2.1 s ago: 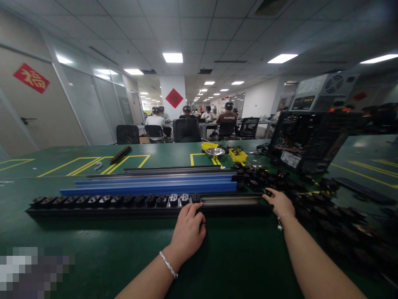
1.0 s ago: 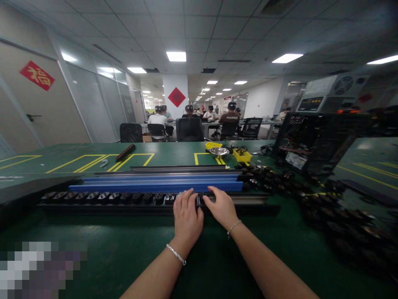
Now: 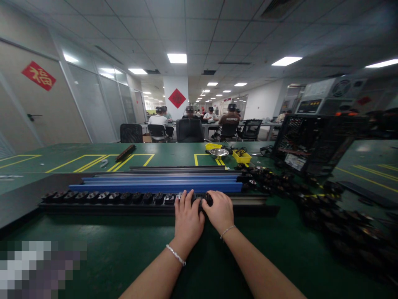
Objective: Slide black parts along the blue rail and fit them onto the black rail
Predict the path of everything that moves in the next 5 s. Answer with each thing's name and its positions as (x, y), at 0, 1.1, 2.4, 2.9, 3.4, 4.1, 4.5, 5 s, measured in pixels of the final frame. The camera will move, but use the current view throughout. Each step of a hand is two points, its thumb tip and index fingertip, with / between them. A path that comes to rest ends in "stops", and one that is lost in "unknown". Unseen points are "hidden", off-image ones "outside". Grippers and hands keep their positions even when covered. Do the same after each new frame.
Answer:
black plastic socket module: (208, 199) (212, 198) (216, 199) (217, 197) (220, 197) (222, 196) stops
left hand: (199, 211)/(201, 201) (203, 217)/(208, 205) stops
right hand: (205, 199)/(206, 193) (210, 199)/(210, 194) (211, 199)/(214, 194) (214, 199)/(215, 197) (217, 199)/(218, 194) (219, 199)/(220, 194) (220, 199)/(220, 195) (223, 199)/(223, 194)

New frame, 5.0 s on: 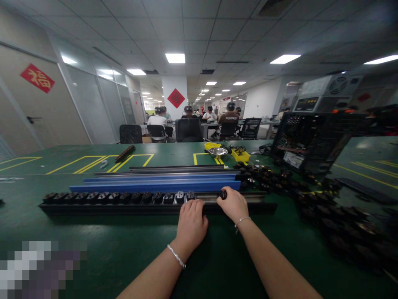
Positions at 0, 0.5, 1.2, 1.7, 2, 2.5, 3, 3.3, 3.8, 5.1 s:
black plastic socket module: (223, 194) (225, 194) (226, 194) (227, 195) (228, 195) (229, 195) (230, 195) (232, 195) (234, 195) (238, 196)
right hand: (221, 197)/(222, 193) (222, 197)/(222, 192) (223, 197)/(223, 190) (225, 197)/(224, 192) (224, 196)/(224, 192) (224, 196)/(228, 190) (226, 196)/(229, 189) (228, 195)/(230, 188) (226, 203)/(227, 189) (227, 201)/(227, 197)

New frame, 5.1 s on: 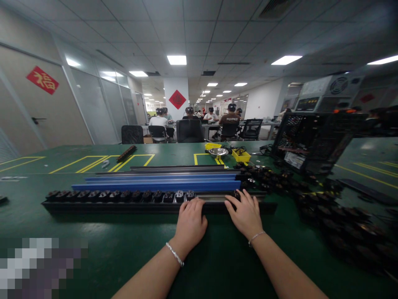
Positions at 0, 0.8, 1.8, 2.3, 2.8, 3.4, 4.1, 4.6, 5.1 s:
black plastic socket module: (238, 195) (239, 197) (243, 197) (245, 197) hidden hidden (249, 197) stops
right hand: (227, 201)/(226, 196) (229, 203)/(229, 195) (232, 201)/(234, 195) (233, 201)/(235, 195) unknown

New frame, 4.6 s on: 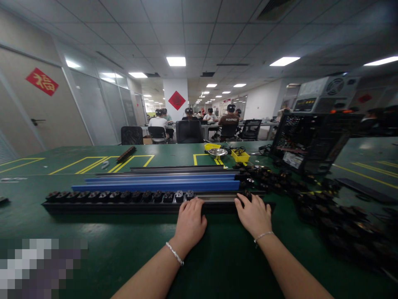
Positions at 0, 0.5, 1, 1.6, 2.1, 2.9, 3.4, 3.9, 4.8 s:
black plastic socket module: (249, 197) (250, 197) (251, 197) (254, 196) (255, 197) (258, 196) (260, 197) (261, 197) (265, 196)
right hand: (237, 199)/(239, 195) (239, 199)/(240, 195) (240, 198)/(241, 195) (244, 198)/(243, 195) (246, 197)/(244, 194) (249, 197)/(247, 195) (250, 197)/(249, 194) (251, 197)/(251, 194) (256, 195)/(256, 193)

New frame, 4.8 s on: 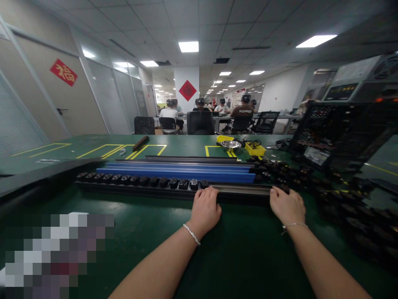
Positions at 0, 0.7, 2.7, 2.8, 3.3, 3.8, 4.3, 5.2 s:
black plastic socket module: (284, 190) (287, 190) (307, 194) (307, 193) hidden hidden hidden hidden
left hand: (217, 205)/(221, 193) (216, 204)/(221, 193) (215, 203)/(221, 193) (215, 203)/(221, 193) (210, 196)/(207, 182) (217, 201)/(210, 182) (217, 203)/(213, 185) (213, 204)/(215, 187)
right hand: (274, 189)/(273, 188) (279, 191)/(276, 188) (298, 193)/(295, 192) (296, 193)/(295, 190) (306, 191)/(301, 185) (265, 189)/(260, 184) stops

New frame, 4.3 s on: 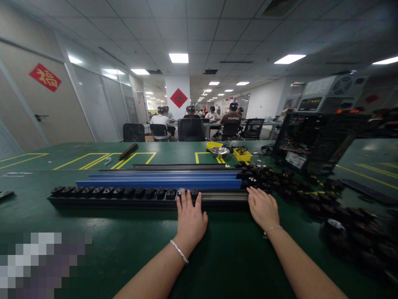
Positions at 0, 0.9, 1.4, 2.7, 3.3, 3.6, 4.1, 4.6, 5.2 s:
black socket module with pale markings: (195, 194) (198, 194) (199, 194) (202, 195) (204, 195) (205, 194) stops
right hand: (251, 195)/(246, 189) (251, 195)/(246, 189) (251, 195)/(246, 189) (251, 195)/(247, 189) (220, 209)/(211, 199) (217, 211)/(209, 200) (219, 209)/(209, 199) stops

